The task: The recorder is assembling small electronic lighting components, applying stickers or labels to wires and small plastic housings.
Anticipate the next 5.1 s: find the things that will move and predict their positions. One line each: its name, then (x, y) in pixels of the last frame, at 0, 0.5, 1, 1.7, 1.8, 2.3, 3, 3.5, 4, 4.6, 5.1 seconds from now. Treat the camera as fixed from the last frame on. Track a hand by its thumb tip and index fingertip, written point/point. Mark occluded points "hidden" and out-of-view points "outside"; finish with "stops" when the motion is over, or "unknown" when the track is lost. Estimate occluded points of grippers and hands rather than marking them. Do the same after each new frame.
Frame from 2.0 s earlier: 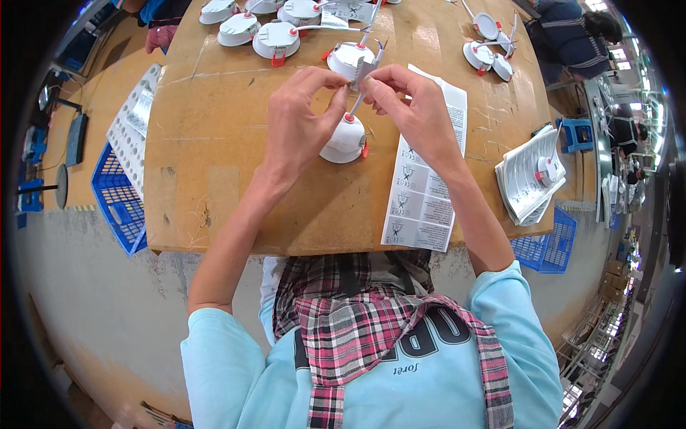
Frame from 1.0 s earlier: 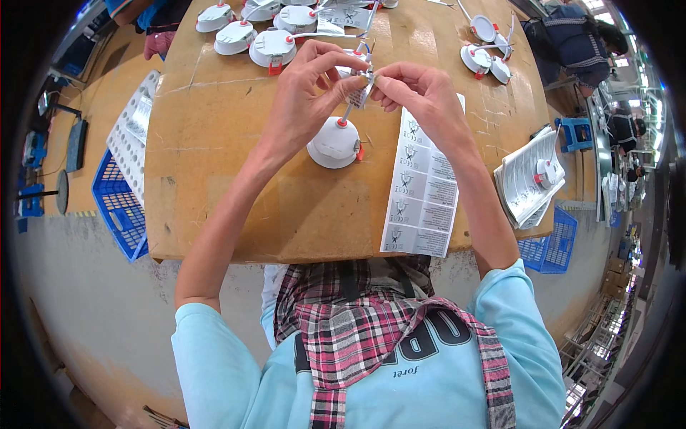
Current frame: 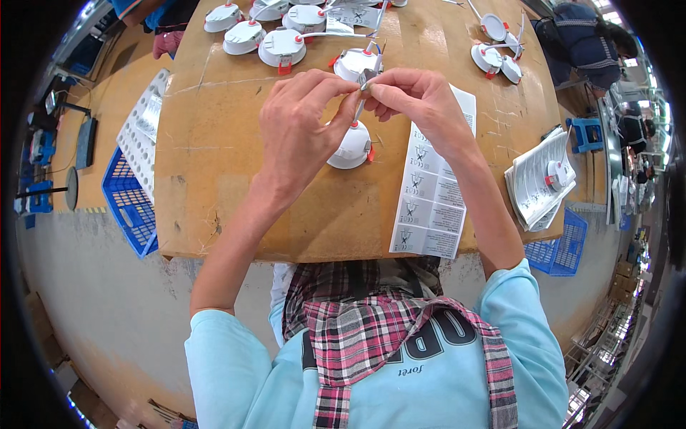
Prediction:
white round downlight with cable: (349, 145) (349, 144) (347, 146) (348, 145) (349, 144) (347, 144) (346, 142) (346, 140) (346, 140) (334, 142) (333, 136)
silver printed label: (366, 82) (358, 80) (360, 80) (359, 81) (361, 81) (357, 79) (358, 78) (357, 83) (353, 85) (339, 75) (332, 67)
left hand: (355, 95)/(351, 89) (343, 89)/(338, 90) (346, 95)/(342, 92) (342, 98)/(341, 91) (345, 99)/(344, 93) (339, 92)/(337, 90) (343, 94)/(337, 87) (341, 86)/(341, 82) (333, 106)/(331, 95) (334, 89)/(339, 90) (335, 81)/(335, 81)
right hand: (376, 88)/(363, 92) (362, 90)/(355, 92) (365, 89)/(353, 96) (366, 90)/(353, 100) (365, 89)/(353, 100) (363, 90)/(356, 96) (363, 89)/(356, 94) (369, 89)/(360, 91) (372, 80)/(368, 70) (353, 84)/(350, 79) (353, 81)/(349, 73)

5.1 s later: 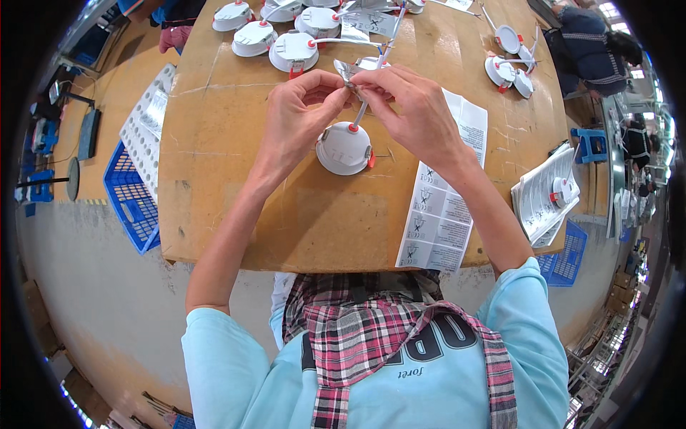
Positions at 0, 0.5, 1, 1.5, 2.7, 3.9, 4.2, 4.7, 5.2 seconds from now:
white round downlight with cable: (344, 148) (343, 149) (345, 144) (345, 143) (352, 136) (362, 163) (364, 170) (361, 172) (358, 171)
silver printed label: (346, 76) (343, 74) (346, 68) (350, 74) (349, 83) (389, 136) (397, 148) stops
left hand: (349, 92)/(349, 91) (344, 87)/(348, 88) (350, 82)/(349, 86) (342, 75)/(345, 76) (358, 97)/(329, 36) (379, 155)/(379, 151) (385, 164)/(384, 159) stops
right hand: (368, 92)/(364, 84) (365, 87)/(363, 84) (366, 88)/(369, 83) (365, 79)/(359, 80) (376, 82)/(371, 72) (442, 146)/(429, 142) (447, 160)/(430, 159) (441, 164)/(428, 162) (437, 167)/(430, 165)

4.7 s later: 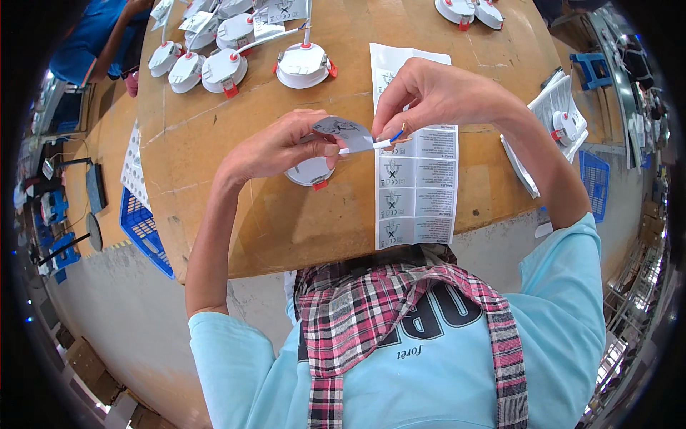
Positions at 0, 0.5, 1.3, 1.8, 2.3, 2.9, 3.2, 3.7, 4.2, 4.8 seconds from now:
white round downlight with cable: (311, 166) (309, 166) (331, 158) (335, 148) (337, 136) (318, 153) (319, 148) (322, 142) (324, 135) hidden
silver printed label: (344, 132) (348, 133) (339, 132) (353, 144) (350, 154) (350, 145) (357, 153) (350, 146) (343, 140) (357, 155)
left hand: (338, 148)/(340, 144) (339, 149)/(342, 142) (339, 155)/(361, 143) (335, 166)/(363, 157) (333, 165)/(344, 157) (333, 155)/(342, 145) (338, 159)/(345, 148) (341, 159)/(353, 146) (331, 161)/(348, 158) (332, 162)/(348, 152)
right hand: (391, 136)/(379, 136) (386, 141)/(382, 139) (380, 149)/(372, 148) (378, 159)/(358, 157) (387, 145)/(390, 149) (368, 138)/(363, 136) (370, 150)/(363, 145) (368, 151)/(364, 141) (373, 147)/(379, 148) (372, 155)/(367, 151)

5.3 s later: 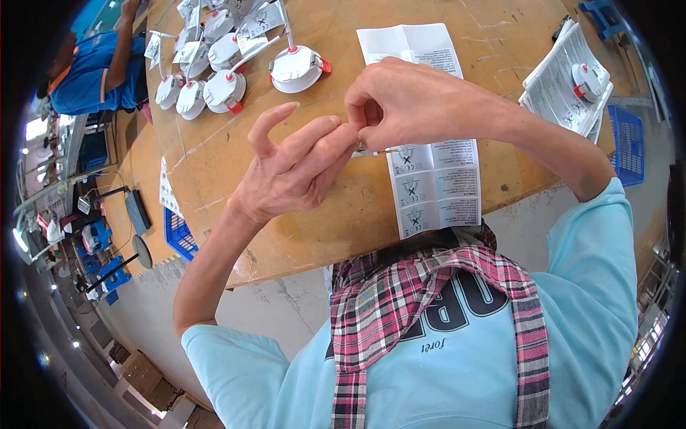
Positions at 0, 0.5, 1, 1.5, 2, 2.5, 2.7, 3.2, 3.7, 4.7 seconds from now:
white round downlight with cable: hidden (327, 168) (323, 176) (322, 179) (321, 182) (324, 175) (316, 172) (318, 170) (317, 174) (314, 181)
silver printed label: (361, 148) (349, 137) (353, 145) (358, 152) (347, 156) (339, 146) (335, 142) (344, 146) (352, 158) (339, 161)
left hand: (340, 152)/(351, 139) (334, 145)/(337, 137) (334, 142)/(341, 137) (334, 154)/(349, 141) (320, 159)/(333, 154) (323, 157)/(326, 145) (318, 150)/(316, 144) (326, 146)/(329, 136) (333, 159)/(340, 146) (327, 158)/(322, 156)
right hand: (376, 133)/(380, 127) (366, 131)/(359, 121) (360, 127)/(359, 119) (367, 136)/(363, 126) (356, 139)/(352, 133) (360, 140)/(363, 132) (353, 133)/(348, 124) (358, 133)/(347, 126) (363, 141)/(371, 134) (353, 153)/(357, 148)

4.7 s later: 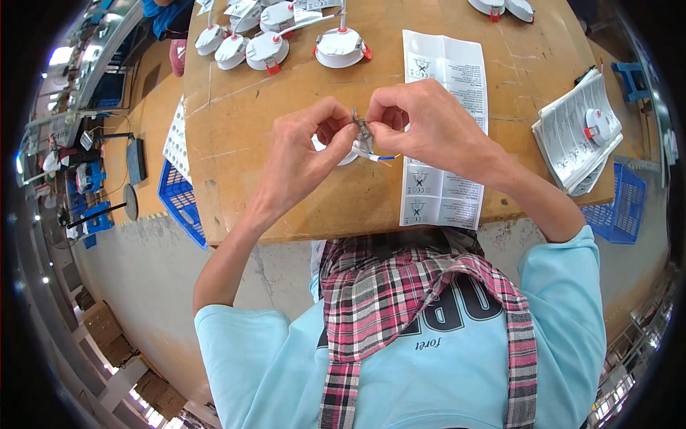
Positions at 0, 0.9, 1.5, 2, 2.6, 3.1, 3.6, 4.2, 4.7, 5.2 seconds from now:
white round downlight with cable: (334, 148) (337, 142) (339, 151) (336, 148) (343, 163) (337, 144) (341, 137) (347, 138) (341, 140) (342, 148)
silver printed label: (362, 135) (372, 137) (372, 144) (375, 135) (381, 149) (384, 142) (382, 139) (398, 133) (379, 110) (383, 114)
left hand: (352, 129)/(347, 129) (366, 127)/(364, 128) (364, 122)/(362, 138) (360, 127)/(362, 142) (358, 122)/(371, 150) (363, 140)/(373, 163) (356, 167)/(374, 182) (344, 174)/(342, 156) (363, 149)/(352, 119) (336, 90)/(342, 73)
right hand: (378, 130)/(381, 128) (380, 121)/(385, 121) (380, 127)/(386, 123) (386, 124)/(390, 127) (380, 127)/(386, 127) (388, 120)/(397, 131) (407, 102)/(410, 117) (405, 87)/(415, 105) (436, 70)/(426, 53) (406, 121)/(387, 105)

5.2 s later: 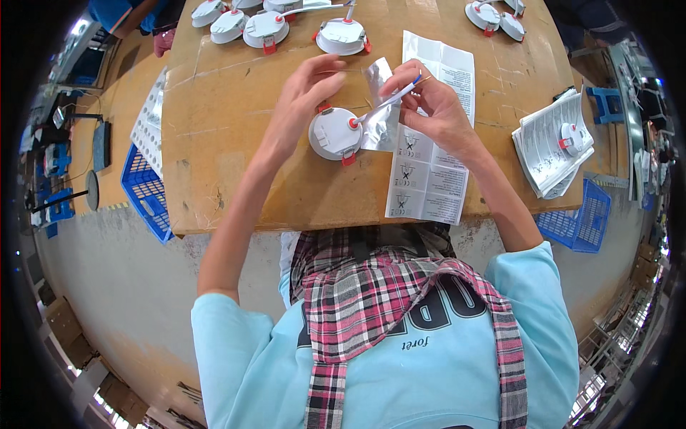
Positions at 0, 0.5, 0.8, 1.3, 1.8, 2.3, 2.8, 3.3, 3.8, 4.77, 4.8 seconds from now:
white round downlight with cable: (336, 133) (340, 131) (346, 130) (344, 146) (343, 139) (333, 124) stops
silver printed label: (379, 105) (384, 101) (386, 89) (370, 104) (389, 102) (411, 117) (393, 103) (376, 108) (356, 85) (359, 69) (359, 69)
left hand: (338, 75)/(341, 62) (368, 77)/(371, 80) (370, 119)/(367, 71) (362, 132)/(370, 114) (357, 108)/(358, 110) (330, 94)/(327, 88) (336, 83)/(341, 83) (381, 141)/(346, 59) (336, 69)/(339, 76) (340, 49)/(348, 54) (340, 49)/(348, 54)
right hand: (401, 114)/(387, 96) (399, 110)/(396, 100) (402, 102)/(397, 96) (398, 97)/(396, 82) (401, 86)/(405, 89) (421, 102)/(424, 104) (405, 90)/(407, 94) (379, 91)/(385, 95) (376, 83)/(379, 79) (376, 67)/(376, 58) (376, 67)/(376, 57)

